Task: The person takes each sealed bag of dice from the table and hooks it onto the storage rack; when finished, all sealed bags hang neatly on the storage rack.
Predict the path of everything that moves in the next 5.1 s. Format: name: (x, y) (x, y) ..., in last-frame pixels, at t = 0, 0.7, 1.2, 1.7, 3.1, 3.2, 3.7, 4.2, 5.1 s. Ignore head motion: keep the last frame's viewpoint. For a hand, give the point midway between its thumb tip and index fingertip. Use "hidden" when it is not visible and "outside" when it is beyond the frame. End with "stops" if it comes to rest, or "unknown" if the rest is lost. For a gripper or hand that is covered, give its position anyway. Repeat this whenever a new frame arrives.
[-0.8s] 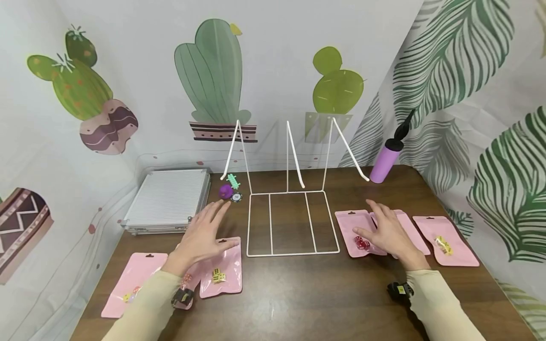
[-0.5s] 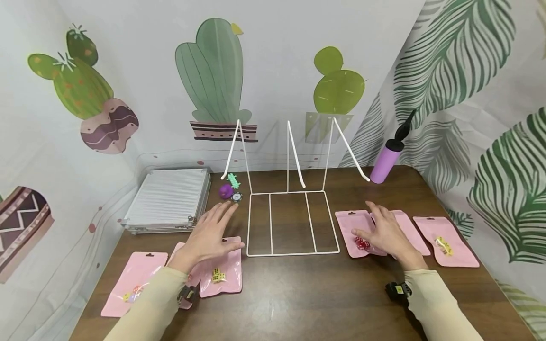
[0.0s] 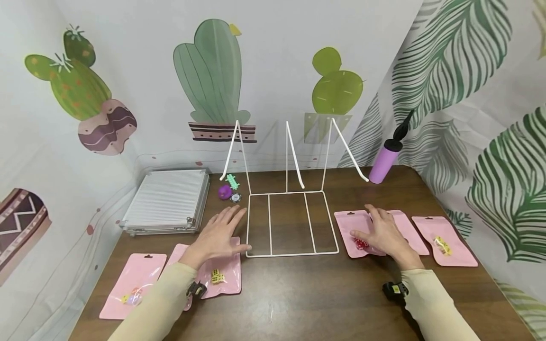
pink sealed bag with red dice: (356, 233) (355, 234) (355, 233) (353, 232) (356, 226) (356, 224) (359, 220) (366, 219) (377, 222)
right hand: (361, 220) (359, 221) (361, 222) (360, 223) (364, 215) (365, 213) (368, 207) (375, 207) (389, 209)

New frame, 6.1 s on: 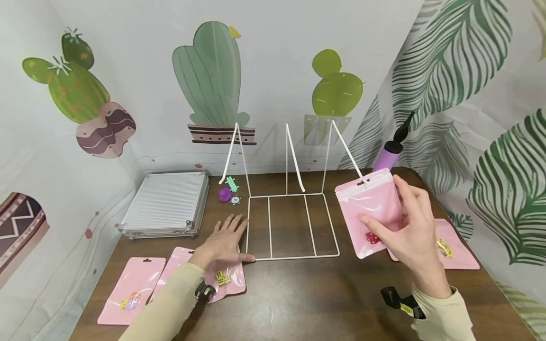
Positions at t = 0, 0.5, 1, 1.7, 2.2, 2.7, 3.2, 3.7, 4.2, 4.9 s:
pink sealed bag with red dice: (372, 213) (349, 179) (333, 150) stops
right hand: (382, 202) (357, 169) (339, 139) (345, 147) (359, 160) (383, 178) (411, 193) (420, 208) (423, 214) (415, 225)

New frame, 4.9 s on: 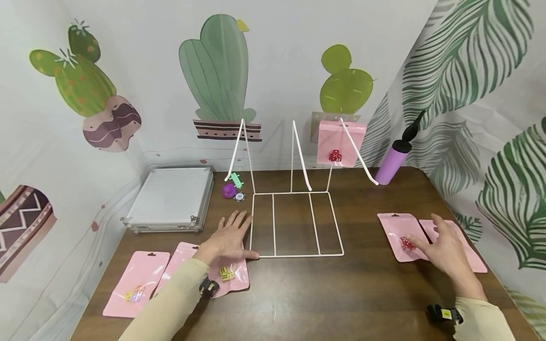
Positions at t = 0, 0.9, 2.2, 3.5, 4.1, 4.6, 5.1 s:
right hand: (423, 227) (410, 234) (407, 232) (406, 218) (403, 215) (402, 218) (401, 221)

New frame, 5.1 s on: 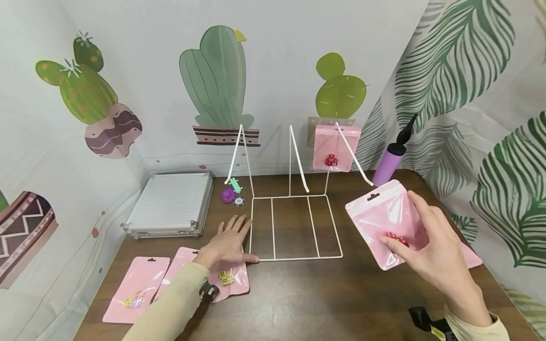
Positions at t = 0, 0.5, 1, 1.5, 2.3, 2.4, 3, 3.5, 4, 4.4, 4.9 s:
pink sealed bag with red dice: (386, 224) (384, 219) (383, 216) (382, 216) (378, 209) (376, 208) (361, 188) (337, 152) stops
right hand: (396, 219) (400, 212) (399, 209) (397, 209) (391, 205) (390, 204) (371, 182) (345, 147) (351, 151) (351, 155) (365, 168)

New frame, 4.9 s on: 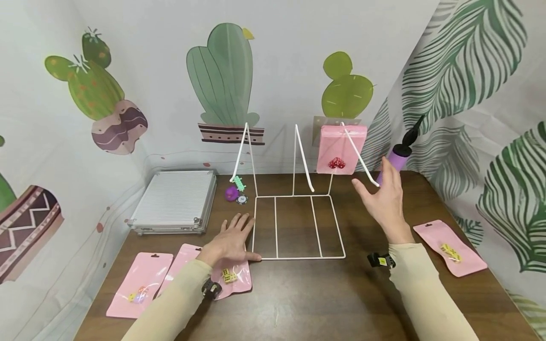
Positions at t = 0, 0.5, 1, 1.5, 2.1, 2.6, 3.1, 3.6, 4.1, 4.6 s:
right hand: (371, 169) (388, 178) (402, 185) (420, 193) (437, 207) (442, 215) (446, 225) (447, 232) stops

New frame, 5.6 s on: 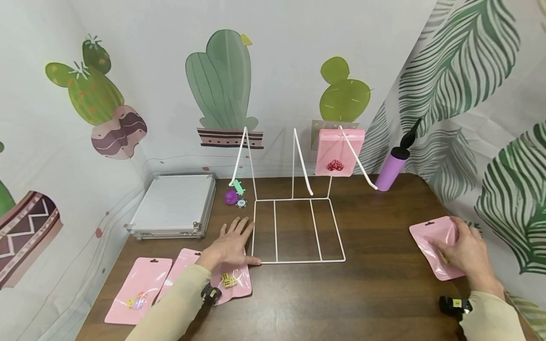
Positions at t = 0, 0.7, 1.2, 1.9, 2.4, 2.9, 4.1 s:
pink sealed bag with yellow dice: (439, 247) (421, 238) (394, 239) (357, 240) (337, 237) (330, 233) (324, 213)
right hand: (445, 230) (425, 221) (398, 223) (360, 226) (342, 224) (337, 218) (335, 197)

